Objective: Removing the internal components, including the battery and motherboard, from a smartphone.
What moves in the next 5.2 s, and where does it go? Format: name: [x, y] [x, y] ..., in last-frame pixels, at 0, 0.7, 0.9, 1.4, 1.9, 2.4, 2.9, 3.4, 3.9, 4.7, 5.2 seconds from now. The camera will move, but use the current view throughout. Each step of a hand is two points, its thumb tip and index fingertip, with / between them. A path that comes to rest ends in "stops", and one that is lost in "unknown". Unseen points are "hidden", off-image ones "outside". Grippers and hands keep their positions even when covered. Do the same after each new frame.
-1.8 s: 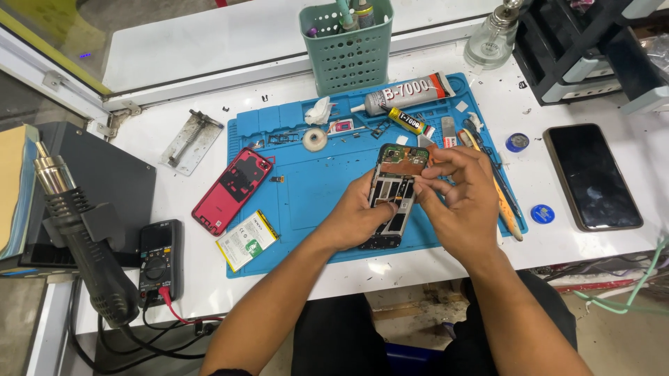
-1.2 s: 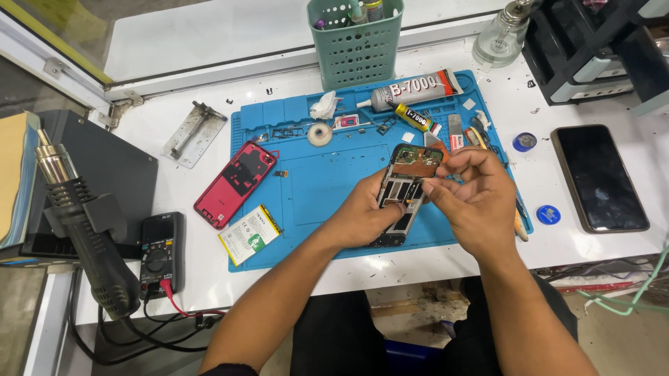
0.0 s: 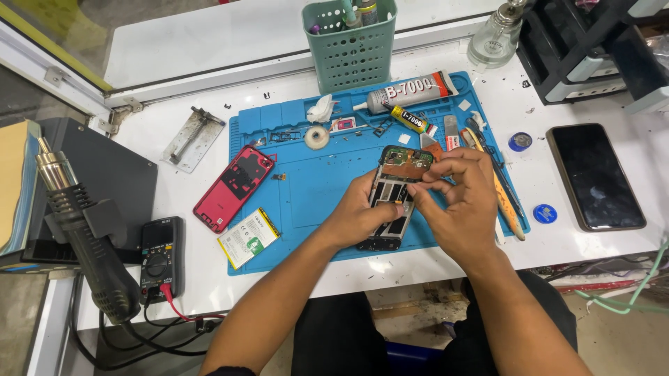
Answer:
opened smartphone chassis: [394, 198] [387, 195] [373, 184] [366, 178] [370, 182] [374, 190] [373, 189] [372, 187] [371, 188] [382, 204] [384, 206]
thin metal pry tool: hidden hidden hidden [479, 173] [480, 157] [486, 172] [445, 206] [488, 216] [502, 208] [448, 207] [442, 203]
silver screwdriver with red cap: hidden [449, 208] [449, 208] [449, 208] [449, 208] [449, 208] [449, 208] [455, 192] [470, 179] [458, 172] [458, 172]
left hand: [401, 209]/[410, 192] [407, 187]/[406, 182] [392, 169]/[391, 162] [376, 160]/[376, 149] [381, 168]/[378, 155] [381, 163]/[382, 160] [383, 163]/[379, 169] [382, 163]/[378, 166] [381, 163]/[377, 169] [393, 180]/[391, 177] [395, 186]/[397, 183]
right hand: [413, 186]/[435, 169] [415, 179]/[430, 163] [478, 157]/[480, 147] [472, 181]/[483, 171] [475, 176]/[483, 178] [491, 187]/[501, 192] [434, 212]/[440, 196] [459, 203]/[464, 190] [473, 187]/[480, 175] [430, 196]/[422, 182] [428, 195]/[422, 186]

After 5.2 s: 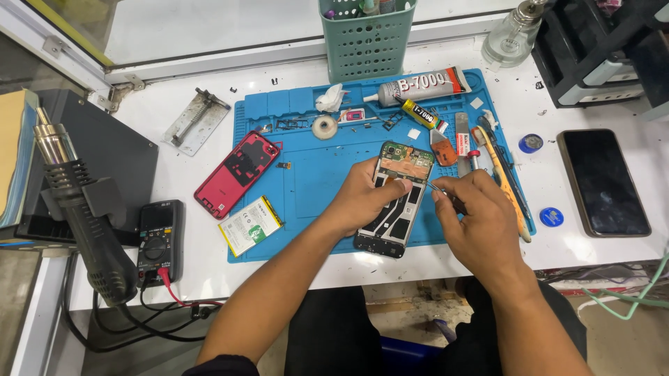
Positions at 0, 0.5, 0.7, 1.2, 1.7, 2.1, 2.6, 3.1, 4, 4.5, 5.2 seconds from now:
right hand: [440, 192]/[435, 181] [437, 193]/[433, 185] [434, 194]/[430, 188] [432, 194]/[427, 187] [433, 196]/[427, 186] [432, 195]/[428, 185] [431, 194]/[430, 186] [426, 191]/[424, 183] [434, 193]/[431, 184] stops

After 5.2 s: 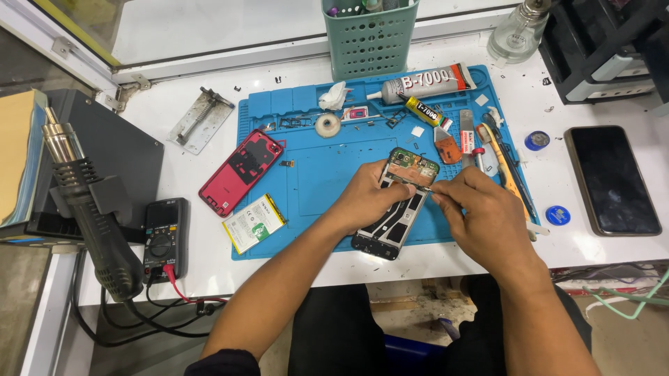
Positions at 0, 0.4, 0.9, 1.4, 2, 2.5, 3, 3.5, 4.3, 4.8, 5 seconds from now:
right hand: [440, 194]/[435, 186] [437, 195]/[431, 188] [437, 193]/[430, 187] [435, 192]/[428, 187] [437, 195]/[427, 189] [437, 197]/[425, 188] [438, 197]/[430, 187] [437, 199]/[431, 190] [436, 198]/[427, 186] [434, 197]/[423, 193] [429, 201]/[420, 199]

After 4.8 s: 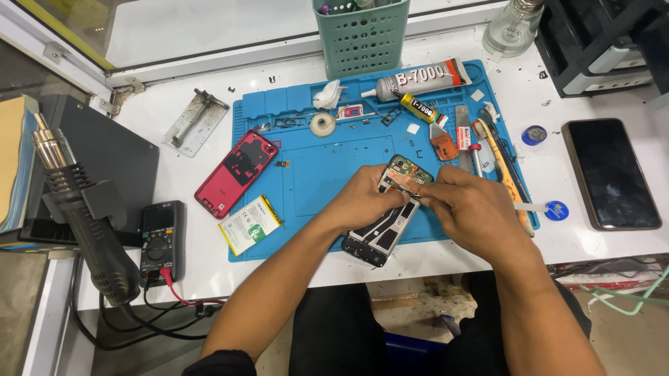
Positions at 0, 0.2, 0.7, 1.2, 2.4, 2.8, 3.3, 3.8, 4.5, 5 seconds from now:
opened smartphone chassis: [388, 210] [388, 211] [395, 205] [406, 202] [402, 202] [401, 203] [396, 198] stops
thin metal pry tool: [462, 202] [461, 202] [464, 202] [473, 190] [448, 193] [440, 189] [454, 191] hidden hidden [453, 199]
left hand: [400, 193]/[407, 193] [404, 192]/[410, 192] [406, 183]/[417, 182] [422, 187]/[425, 179] [423, 181]/[426, 174] [417, 179]/[422, 173] [408, 177]/[411, 174] [405, 176]/[407, 173] [411, 181]/[415, 170] [407, 177]/[408, 174]
right hand: [430, 195]/[419, 191] [425, 199]/[416, 197] [439, 195]/[429, 188] [449, 188]/[446, 180] [435, 187]/[429, 181] [434, 186]/[436, 190] [441, 185]/[442, 198] [436, 197]/[446, 219] [436, 220]/[433, 207] [447, 199]/[434, 186]

